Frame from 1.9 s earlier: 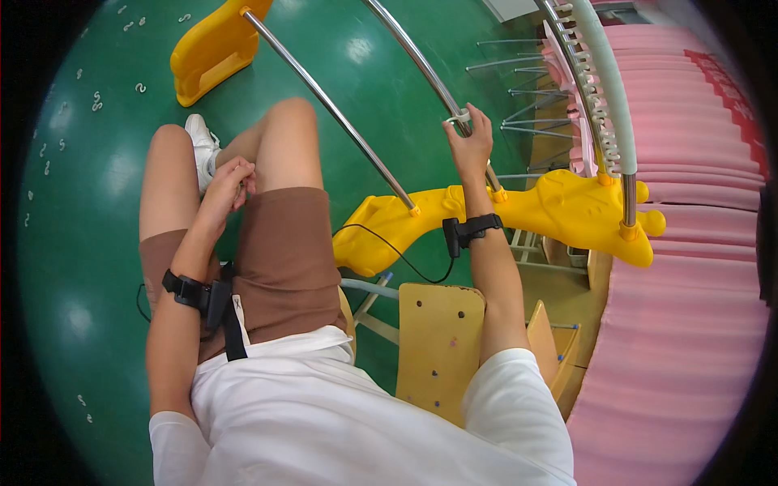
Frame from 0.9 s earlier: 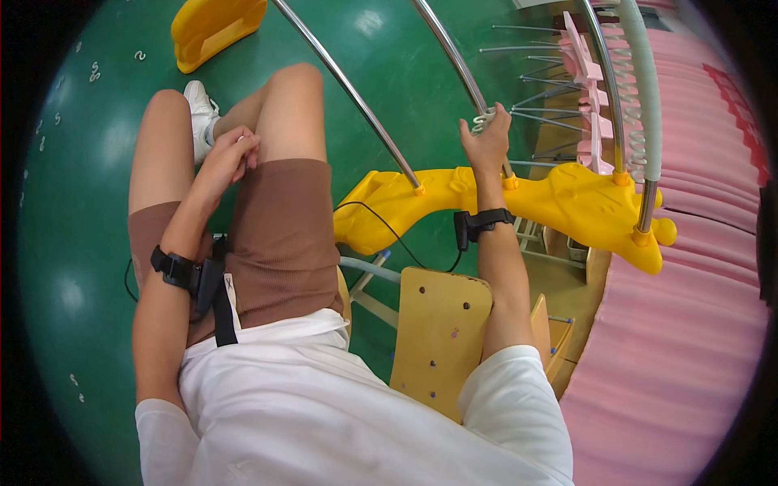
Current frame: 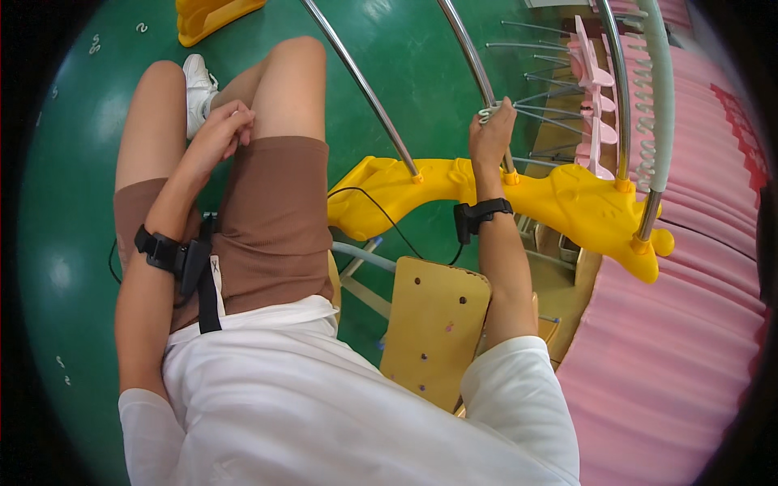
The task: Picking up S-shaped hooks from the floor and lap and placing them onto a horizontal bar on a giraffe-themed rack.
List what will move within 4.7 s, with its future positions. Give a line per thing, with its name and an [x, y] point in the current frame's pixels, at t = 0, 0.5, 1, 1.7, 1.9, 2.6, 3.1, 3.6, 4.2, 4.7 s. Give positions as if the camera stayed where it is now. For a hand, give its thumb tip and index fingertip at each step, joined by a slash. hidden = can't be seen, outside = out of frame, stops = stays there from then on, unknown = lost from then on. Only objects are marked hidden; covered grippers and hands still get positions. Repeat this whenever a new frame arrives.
white S-shaped hook: hidden hidden hidden [231, 124] [226, 126] [230, 101] [269, 98] [280, 109] [491, 96] [490, 100]
left hand: [251, 106]/[245, 121] [245, 106]/[241, 124] [247, 106]/[243, 122] [231, 88]/[234, 109] [237, 86]/[238, 104] [231, 74]/[239, 88] [248, 81]/[251, 97] [263, 101]/[261, 126] [254, 99]/[258, 124] [251, 97]/[254, 124]
right hand: [481, 112]/[505, 94] [481, 111]/[504, 94] [478, 110]/[498, 95] [475, 102]/[498, 97] [474, 103]/[504, 92] [228, 124]/[242, 115] [277, 95]/[280, 91] [276, 114]/[290, 93] [499, 91]/[500, 85] [495, 95]/[489, 88]

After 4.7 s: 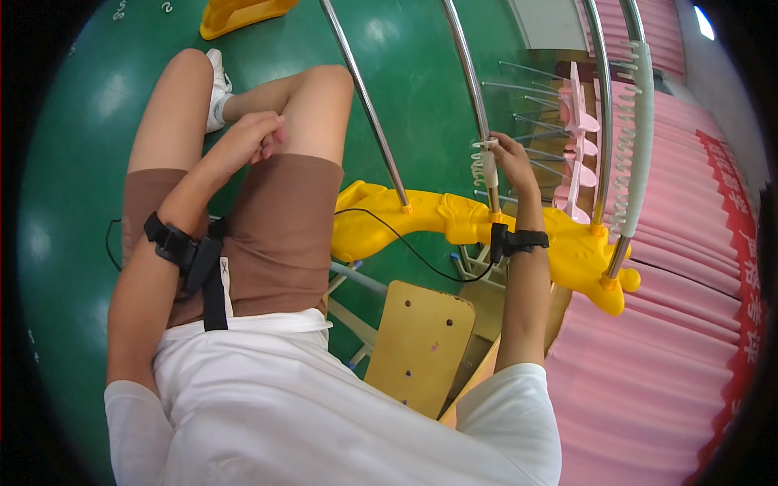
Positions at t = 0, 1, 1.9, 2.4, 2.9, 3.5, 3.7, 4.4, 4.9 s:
left hand: [279, 109]/[276, 137] [281, 121]/[279, 137] [284, 129]/[282, 142] [287, 133]/[282, 143] [289, 138]/[282, 146] [285, 137]/[277, 145] [269, 132]/[261, 144] unknown
right hand: [491, 140]/[486, 132] [490, 132]/[487, 133] [481, 141]/[486, 140] [483, 140]/[487, 138] [477, 134]/[481, 132] [471, 132]/[488, 118] [466, 135]/[497, 113] [272, 3]/outside [179, 16]/[173, 7]

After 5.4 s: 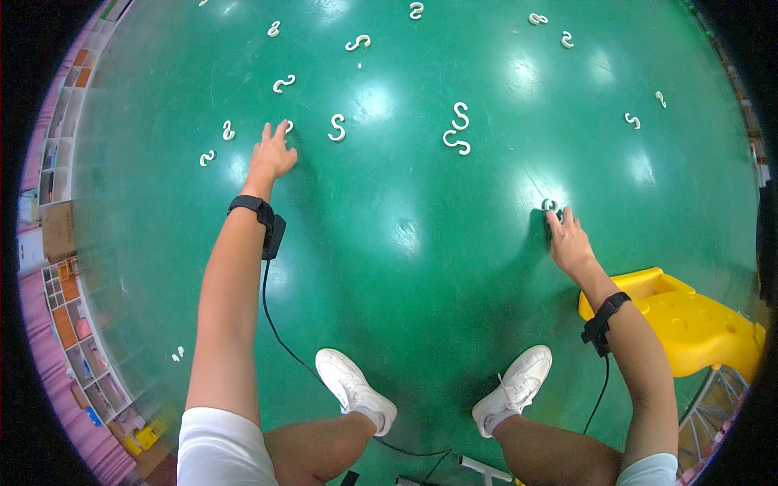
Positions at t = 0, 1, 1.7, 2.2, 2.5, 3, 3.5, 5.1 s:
white S-shaped hook: [337, 128] [364, 132] hidden hidden hidden hidden hidden hidden
white S-shaped hook: [227, 130] [227, 130] [227, 130] [226, 138] [269, 123] [300, 141] [356, 177] [394, 260]
white S-shaped hook: [283, 84] [283, 84] [283, 84] [283, 84] [283, 84] [282, 97] [379, 163] [416, 253]
white S-shaped hook: [461, 115] [461, 115] [461, 115] [461, 115] [461, 115] [461, 115] [461, 115] [476, 218]
white S-shaped hook: [457, 142] [457, 142] [457, 142] [457, 142] [457, 142] [457, 142] [457, 142] [486, 234]
left hand: [288, 146]/[284, 117] [364, 148]/[366, 131] [233, 149]/[231, 140] [239, 148]/[239, 144] [273, 123]/[269, 114] [275, 113]/[276, 104] [368, 190]/[368, 175] [397, 274]/[399, 259]
right hand: [557, 236]/[549, 207] [454, 168]/[454, 152] [459, 185]/[467, 174] [465, 186]/[472, 177] unknown

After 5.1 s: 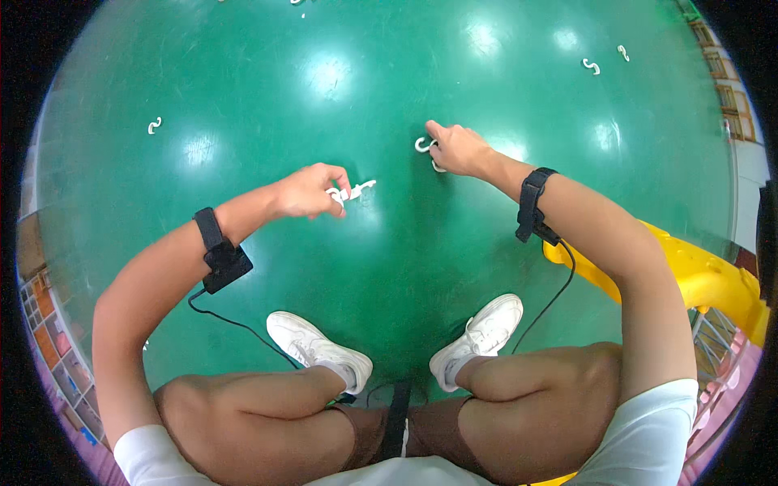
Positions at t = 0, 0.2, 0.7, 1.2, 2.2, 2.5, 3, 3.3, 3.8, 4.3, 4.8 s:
white S-shaped hook: [337, 196] [341, 194] [345, 196] [348, 210] [339, 219] [335, 222] [324, 242] [325, 268] hidden hidden hidden
white S-shaped hook: [361, 188] [364, 184] [354, 171] [365, 190] [358, 201] [361, 221] [342, 254] [340, 281] [265, 329] hidden hidden
white S-shaped hook: [423, 145] [418, 150] [403, 169] [423, 193] [395, 208] [402, 231] hidden hidden hidden hidden hidden
white S-shaped hook: [436, 165] [434, 171] [424, 186] [430, 217] [429, 215] [431, 226] [450, 244] [441, 247] [519, 329] [594, 415] outside
left hand: [342, 213]/[344, 197] [349, 210]/[349, 194] [354, 210]/[347, 188] [360, 226]/[353, 203] [349, 234]/[344, 214] [344, 238]/[342, 222] [322, 255]/[326, 247] [317, 285]/[322, 278] [261, 334]/[260, 323] unknown
right hand: [436, 146]/[434, 127] [440, 156]/[433, 138] [409, 168]/[413, 181] [411, 212]/[415, 200] [391, 201]/[395, 206] [389, 218]/[384, 232] [435, 237]/[456, 240] [427, 237]/[448, 245] [491, 283]/[509, 283] [584, 389]/[588, 401] [537, 485]/[538, 482]

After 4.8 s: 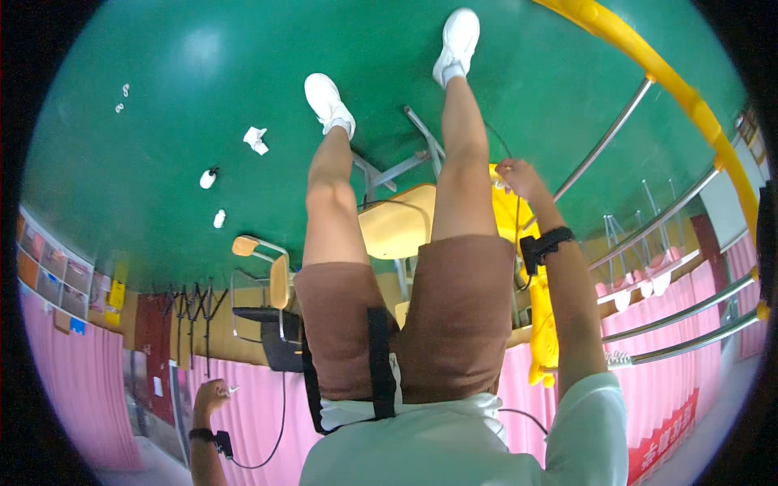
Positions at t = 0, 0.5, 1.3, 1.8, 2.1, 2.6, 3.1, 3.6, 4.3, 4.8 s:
white S-shaped hook: hidden hidden hidden hidden [430, 125] [427, 131] [424, 144] [434, 148] stops
white S-shaped hook: [230, 390] [244, 343] [333, 158] [471, 182] [446, 137] [438, 137] [437, 148] [445, 152] stops
white S-shaped hook: [502, 186] [498, 172] [493, 153] [548, 221] [550, 274] [552, 284] [561, 291] [575, 272] stops
left hand: [227, 395]/[223, 391] [228, 371]/[226, 370] [334, 165]/[327, 165] [472, 188]/[472, 182] [437, 132]/[435, 126] [429, 139]/[428, 130] [426, 152]/[424, 142] [435, 155]/[432, 148] stops
right hand: [498, 168]/[498, 172] [478, 174]/[476, 160] [492, 145]/[490, 145] [544, 216]/[542, 209] [546, 265]/[548, 260] [552, 275]/[556, 273] [565, 284]/[571, 279] [578, 264]/[588, 264] [577, 260]/[590, 261] [578, 261]/[592, 268]

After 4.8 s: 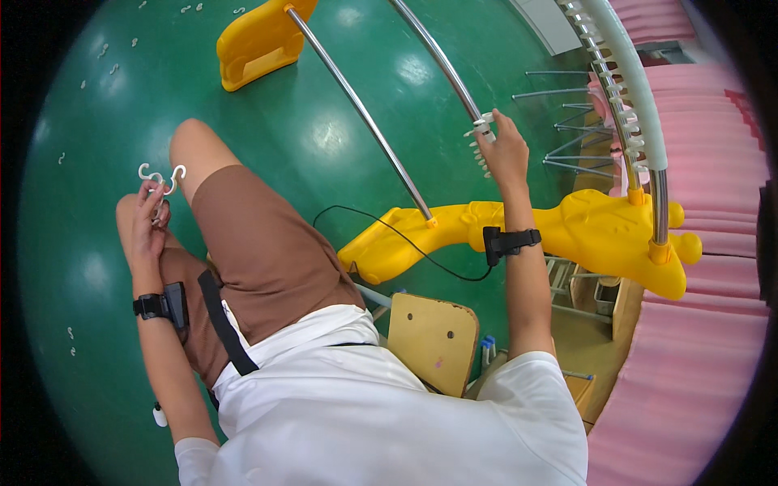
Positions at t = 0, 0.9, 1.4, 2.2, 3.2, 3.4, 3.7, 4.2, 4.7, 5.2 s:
white S-shaped hook: hidden hidden hidden [511, 141] [495, 124] [490, 124] [486, 120] stops
right hand: [479, 128]/[497, 107] [477, 127]/[491, 109] [475, 127]/[483, 111] [516, 129]/[503, 115] [499, 124]/[494, 107] [500, 121]/[495, 107] [493, 108]/[483, 99] [491, 109]/[479, 93] [499, 99]/[486, 94] [497, 99]/[489, 97]

